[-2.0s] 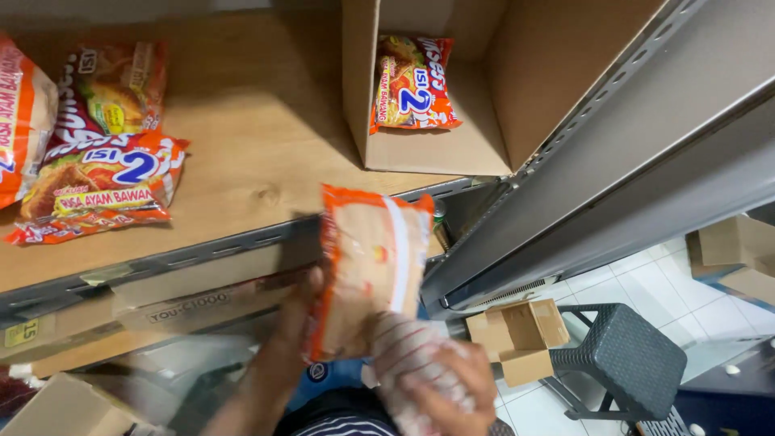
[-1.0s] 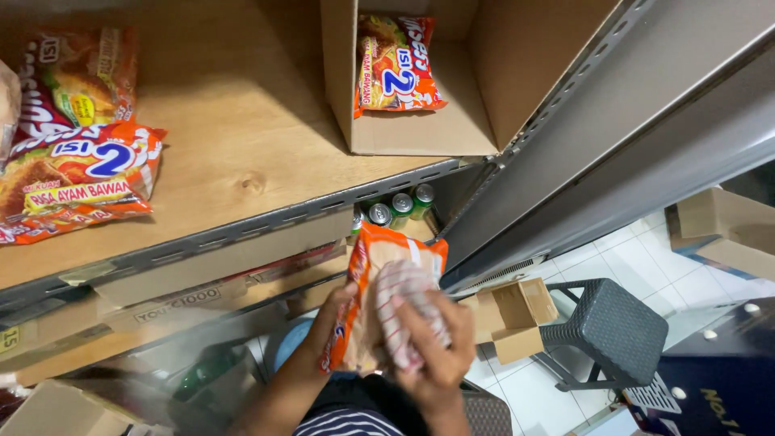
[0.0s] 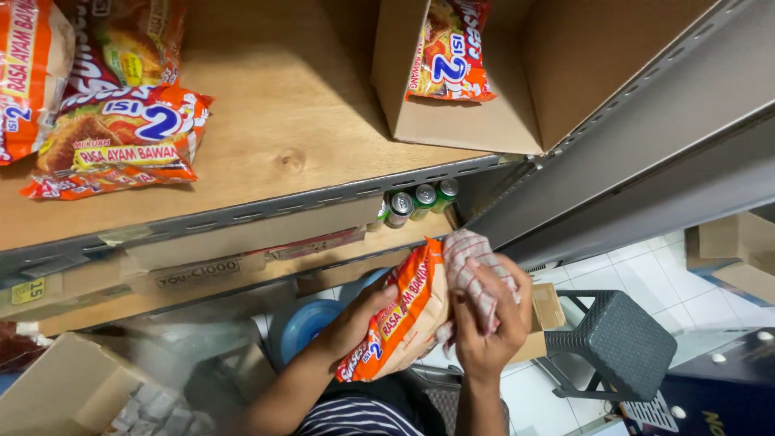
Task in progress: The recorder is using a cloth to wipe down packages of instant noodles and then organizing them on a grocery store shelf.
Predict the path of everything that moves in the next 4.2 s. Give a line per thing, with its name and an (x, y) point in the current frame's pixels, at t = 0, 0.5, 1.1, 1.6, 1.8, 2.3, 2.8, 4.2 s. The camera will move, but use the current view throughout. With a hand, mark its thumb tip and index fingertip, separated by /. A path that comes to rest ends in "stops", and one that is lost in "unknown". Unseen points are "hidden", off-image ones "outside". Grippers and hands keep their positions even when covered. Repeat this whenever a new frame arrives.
red and white checkered cloth: (475, 276) (474, 269) (460, 305) (496, 331) (517, 290) (472, 274) (461, 265) (392, 342)
orange Sukses's noodle packet: (400, 312) (399, 313) (408, 267) (415, 305) (418, 298) (419, 287) (404, 291) (413, 262)
left hand: (392, 285)/(424, 266) (393, 281)/(419, 255) (362, 253)/(390, 235) (348, 255)/(393, 244) (347, 262)/(396, 238) (383, 316)/(418, 273) (352, 262)/(391, 241) (340, 261)/(375, 221)
right hand: (454, 297)/(473, 270) (449, 289)/(472, 271) (424, 320)/(458, 307) (484, 311)/(490, 293) (503, 292)/(520, 278) (452, 289)/(466, 266) (440, 280)/(457, 259) (389, 352)/(391, 342)

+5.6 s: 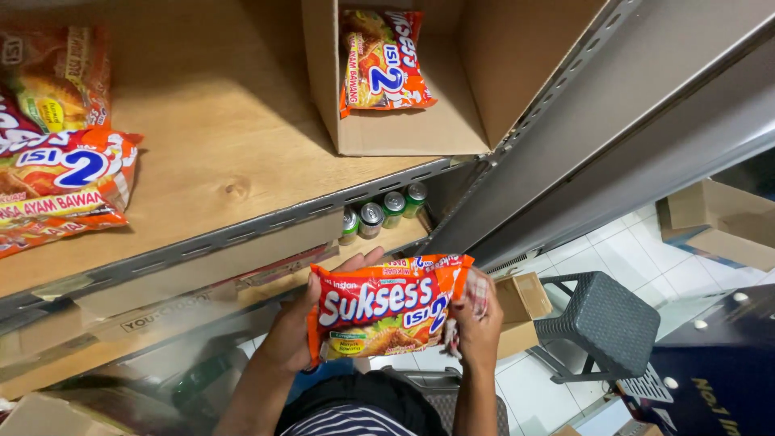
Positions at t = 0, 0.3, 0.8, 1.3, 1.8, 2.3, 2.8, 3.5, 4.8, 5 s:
red and white checkered cloth: (470, 305) (473, 323) (396, 349) (374, 373) (403, 344) (388, 338) (442, 299) (440, 328) (501, 286) (510, 296)
orange Sukses's noodle packet: (387, 306) (398, 303) (394, 292) (390, 298) (388, 296) (392, 288) (376, 290) (369, 290) (414, 311) (397, 293)
left hand: (313, 275)/(368, 255) (326, 258)/(349, 245) (365, 278)/(402, 277) (353, 276)/(413, 287) (364, 281)/(383, 251) (352, 277)/(390, 264) (336, 277)/(382, 260) (332, 265)/(376, 247) (345, 273)/(390, 252) (344, 281)/(379, 248)
right hand: (457, 294)/(460, 274) (457, 307)/(458, 296) (393, 370)/(386, 352) (381, 380)/(371, 374) (400, 364)/(410, 338) (383, 371)/(389, 343) (425, 319)/(441, 297) (422, 346)/(426, 322) (490, 288)/(503, 266) (482, 301)/(508, 282)

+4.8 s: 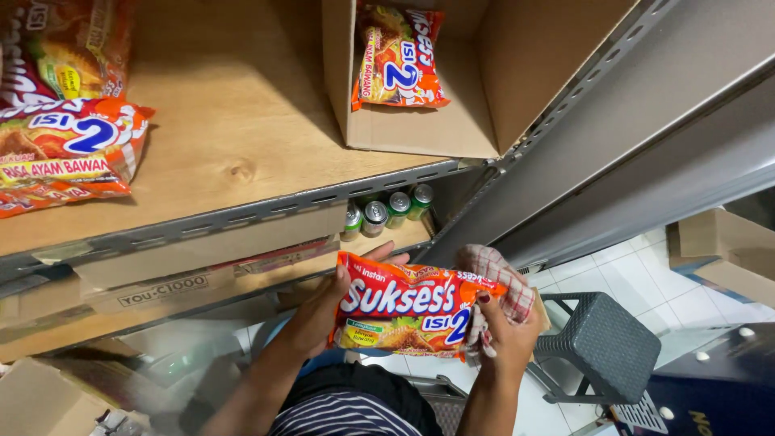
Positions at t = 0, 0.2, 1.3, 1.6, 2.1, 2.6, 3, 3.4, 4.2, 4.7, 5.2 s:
red and white checkered cloth: (499, 291) (506, 301) (430, 288) (388, 317) (432, 293) (392, 323) (480, 293) (499, 299) (514, 312) (501, 311) (507, 308)
orange Sukses's noodle packet: (409, 308) (393, 288) (383, 272) (389, 261) (405, 278) (401, 246) (428, 269) (458, 159) (482, 76) (463, 80) (475, 63)
left hand: (343, 263)/(389, 247) (341, 271)/(379, 242) (324, 256)/(358, 221) (313, 259)/(348, 225) (370, 279)/(395, 248) (327, 254)/(352, 218) (406, 300)/(398, 256) (422, 186)/(405, 145) (481, 107)/(466, 67) (459, 93)/(476, 68) (446, 95)/(465, 37)
right hand: (488, 292)/(502, 272) (478, 303)/(505, 286) (407, 304)/(419, 281) (378, 333)/(388, 310) (414, 305)/(427, 283) (379, 338)/(393, 319) (462, 310)/(474, 288) (483, 309)/(496, 294) (495, 320)/(527, 306) (481, 318)/(515, 300) (485, 316)/(516, 298)

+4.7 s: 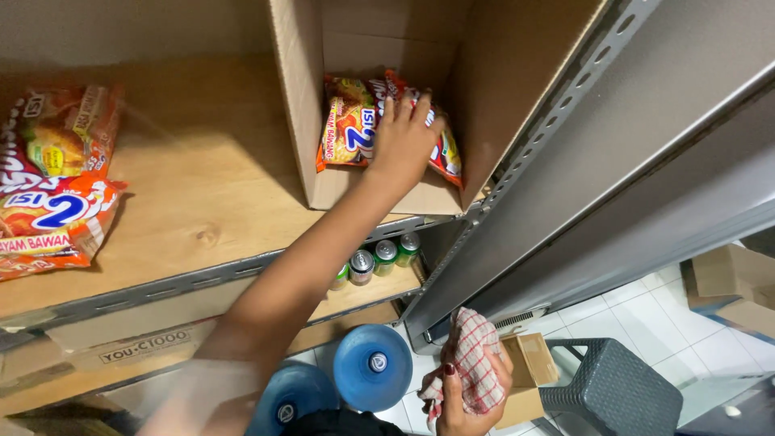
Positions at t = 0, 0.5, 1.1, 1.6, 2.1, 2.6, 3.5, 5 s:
red and white checkered cloth: (472, 361) (480, 358) (470, 349) (439, 344) (411, 378) (367, 406) (277, 401) outside
orange Sukses's noodle packet: (424, 128) (430, 114) (401, 123) stops
orange Sukses's noodle packet: (48, 223) (48, 223) (48, 223) (48, 223) (73, 230) (174, 292) (256, 373) (284, 382)
left hand: (424, 139)/(437, 116) (409, 142)/(417, 91) (446, 200)/(430, 123) (129, 276)/(36, 180) (69, 244)/(61, 207) (71, 295)/(119, 253) (207, 382)/(243, 330) (209, 362)/(270, 342)
right hand: (452, 369)/(487, 349) (458, 366)/(489, 346) (452, 360)/(478, 336) (421, 356)/(445, 331) (399, 393)/(419, 363) (348, 432)/(362, 401) (266, 427)/(259, 397) outside

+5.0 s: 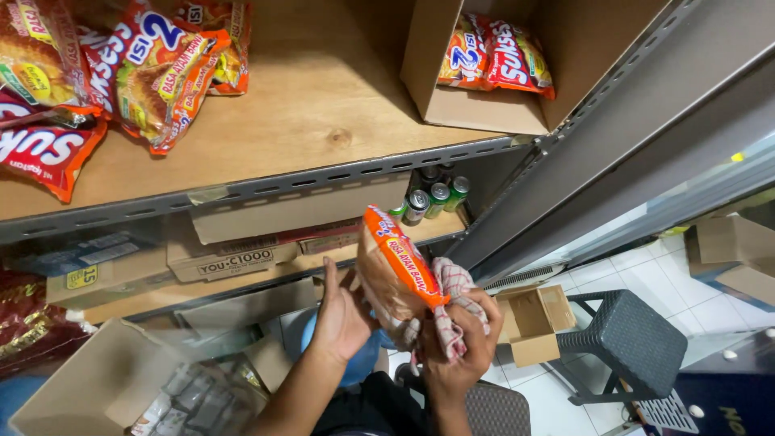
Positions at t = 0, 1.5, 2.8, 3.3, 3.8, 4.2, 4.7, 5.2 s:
red and white checkered cloth: (455, 308) (402, 325) (424, 350) (412, 344) (400, 339) (435, 298) (452, 297) (392, 336)
orange Sukses's noodle packet: (397, 274) (364, 255) (369, 291) (391, 301) (394, 306) (390, 333) (384, 312) (337, 274)
left hand: (326, 259)/(368, 252) (316, 259)/(352, 242) (326, 279)/(368, 259) (372, 307)/(386, 257) (369, 300)/(384, 251) (379, 302)/(389, 266) (351, 278)/(389, 269) (293, 279)/(328, 260)
right hand: (427, 315)/(445, 310) (372, 336)/(391, 311) (408, 354)/(422, 335) (396, 354)/(406, 334) (387, 368)/(395, 331) (404, 322)/(419, 295) (427, 307)/(447, 287) (374, 347)/(379, 328)

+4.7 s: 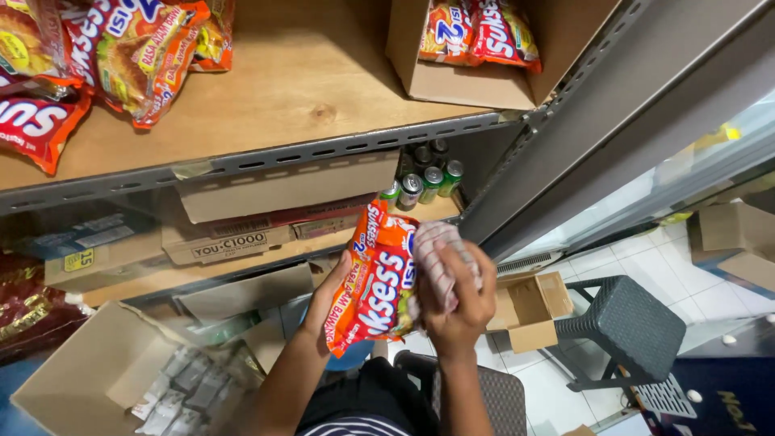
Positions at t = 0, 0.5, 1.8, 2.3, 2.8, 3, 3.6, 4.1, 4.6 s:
red and white checkered cloth: (443, 262) (385, 304) (394, 318) (446, 288) (430, 265) (376, 320) (356, 316) (357, 299) (400, 302)
orange Sukses's noodle packet: (378, 281) (331, 246) (367, 266) (363, 314) (393, 247) (372, 263) (361, 260) (354, 256) (338, 249)
left hand: (344, 249)/(384, 241) (288, 251)/(323, 232) (334, 245)/(372, 228) (357, 281)/(391, 271) (334, 235)/(384, 239) (338, 237)/(378, 236) (338, 244)/(352, 219) (319, 242)/(340, 218) (294, 245)/(327, 218)
right hand: (419, 273)/(438, 251) (368, 315)/(373, 294) (387, 324)/(399, 306) (428, 301)/(429, 271) (410, 284)/(422, 267) (374, 332)/(367, 311) (355, 333)/(346, 309) (353, 318)/(353, 285) (395, 302)/(405, 278)

